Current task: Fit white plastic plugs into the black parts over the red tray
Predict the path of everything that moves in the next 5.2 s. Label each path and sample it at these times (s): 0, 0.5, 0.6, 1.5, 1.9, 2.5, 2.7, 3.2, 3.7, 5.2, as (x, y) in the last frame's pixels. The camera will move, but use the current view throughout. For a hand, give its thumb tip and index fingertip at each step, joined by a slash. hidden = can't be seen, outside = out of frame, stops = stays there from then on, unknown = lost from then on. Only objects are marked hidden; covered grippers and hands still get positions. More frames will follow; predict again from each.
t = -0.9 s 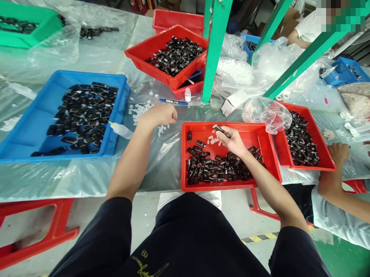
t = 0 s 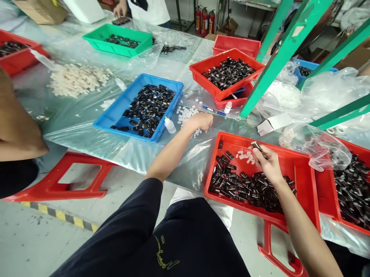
black plastic part: (258, 148) (256, 149) (256, 148) (259, 147) (260, 149) (259, 153) (259, 152) (265, 147) (262, 161) hidden
left hand: (204, 130)/(207, 130) (206, 127)/(212, 127) (210, 124)/(216, 125) (255, 142)/(254, 143) (257, 145)/(255, 145) (255, 148)/(254, 148) (255, 149)/(254, 149) (263, 144)/(263, 143) (265, 153)/(267, 151) (240, 151)/(238, 153)
right hand: (252, 148)/(249, 149) (251, 149)/(248, 150) (251, 149)/(249, 151) (256, 149)/(251, 151) (257, 151)/(250, 153) (254, 153)/(249, 157) (254, 154)/(249, 158) (262, 147)/(256, 150) (273, 140)/(256, 151) (256, 147)/(258, 157)

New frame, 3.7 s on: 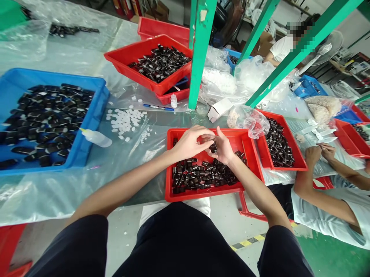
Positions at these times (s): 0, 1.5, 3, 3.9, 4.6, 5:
left hand: (211, 138)/(214, 136) (196, 143)/(195, 145) (203, 135)/(202, 136) (203, 132)/(207, 133) stops
right hand: (215, 125)/(207, 139) (204, 135)/(211, 144) (200, 143)/(201, 148) stops

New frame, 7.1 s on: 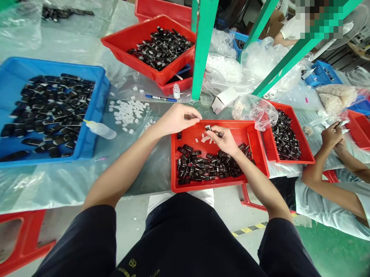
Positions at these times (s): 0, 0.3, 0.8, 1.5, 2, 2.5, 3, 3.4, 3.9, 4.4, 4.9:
black plastic part: (211, 130) (211, 130) (211, 129) (211, 129) (211, 132) (209, 135) (207, 137) (207, 138) (208, 138) (213, 127) (216, 140)
left hand: (199, 120)/(202, 121) (203, 122)/(204, 123) (205, 120)/(204, 119) (206, 121)/(204, 123) (207, 125)/(206, 128) (205, 129)/(206, 134) (204, 133)/(205, 136) (205, 136)/(204, 137) (205, 133)/(203, 136) (212, 121)/(211, 124) (211, 123)/(209, 126)
right hand: (207, 132)/(207, 139) (207, 132)/(207, 138) (207, 132)/(207, 138) (207, 133)/(207, 138) (207, 135)/(206, 140) (205, 139)/(203, 141) (203, 141)/(201, 142) (203, 141)/(204, 145) (203, 140)/(205, 144) (218, 118)/(209, 131) (211, 121)/(207, 135)

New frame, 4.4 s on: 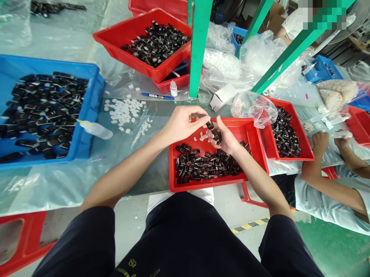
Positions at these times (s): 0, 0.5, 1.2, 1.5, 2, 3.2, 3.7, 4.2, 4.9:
black plastic part: (211, 125) (214, 138) hidden hidden hidden hidden hidden hidden hidden
black plastic part: hidden hidden hidden (200, 133) (200, 125) (206, 125) (207, 124) (210, 121) (211, 121)
left hand: (210, 119)/(209, 122) (209, 121)/(207, 124) (198, 154)/(193, 153) (203, 138)/(204, 136) (209, 129)/(208, 123) (205, 118)/(204, 117) (207, 119)/(204, 120) (210, 129)/(212, 114) (210, 127)/(212, 115)
right hand: (216, 115)/(207, 129) (209, 119)/(206, 133) (211, 119)/(213, 132) (210, 121)/(211, 131) (206, 128)/(205, 137) (207, 126)/(207, 134) (208, 127)/(207, 131) (213, 121)/(212, 133) (213, 122)/(215, 136)

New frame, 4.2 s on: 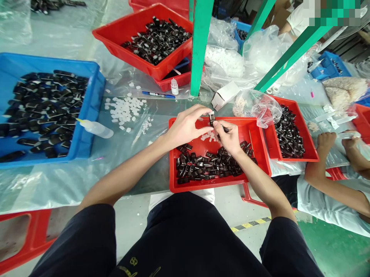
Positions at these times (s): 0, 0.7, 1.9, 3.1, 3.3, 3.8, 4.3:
left hand: (211, 128)/(213, 113) (211, 127)/(214, 114) (211, 130)/(214, 120) (152, 122)/(150, 119) (153, 121)/(152, 119) (197, 117)/(200, 117) (205, 117)/(208, 116)
right hand: (214, 121)/(213, 133) (214, 121)/(216, 136) (212, 124)/(212, 131) (217, 119)/(218, 128) (216, 120)/(218, 129) (207, 127)/(209, 133) (207, 128)/(209, 133)

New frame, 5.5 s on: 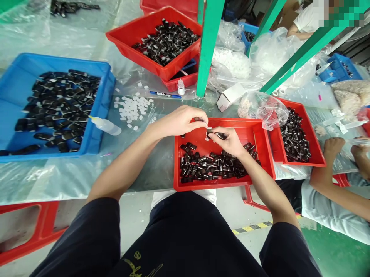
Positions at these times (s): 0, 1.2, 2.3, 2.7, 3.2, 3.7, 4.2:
black plastic part: (209, 132) (210, 141) (210, 135) (210, 135) (207, 138) stops
left hand: (208, 124)/(207, 129) (205, 134)/(210, 138) (208, 125)/(210, 129) (207, 125)/(207, 130) (205, 131)/(203, 136) (206, 136)/(204, 143) (208, 136)/(205, 141)
right hand: (208, 135)/(207, 138) (208, 143)/(206, 144) (209, 137)/(209, 141) (208, 137)/(208, 140) (208, 140)/(207, 140) stops

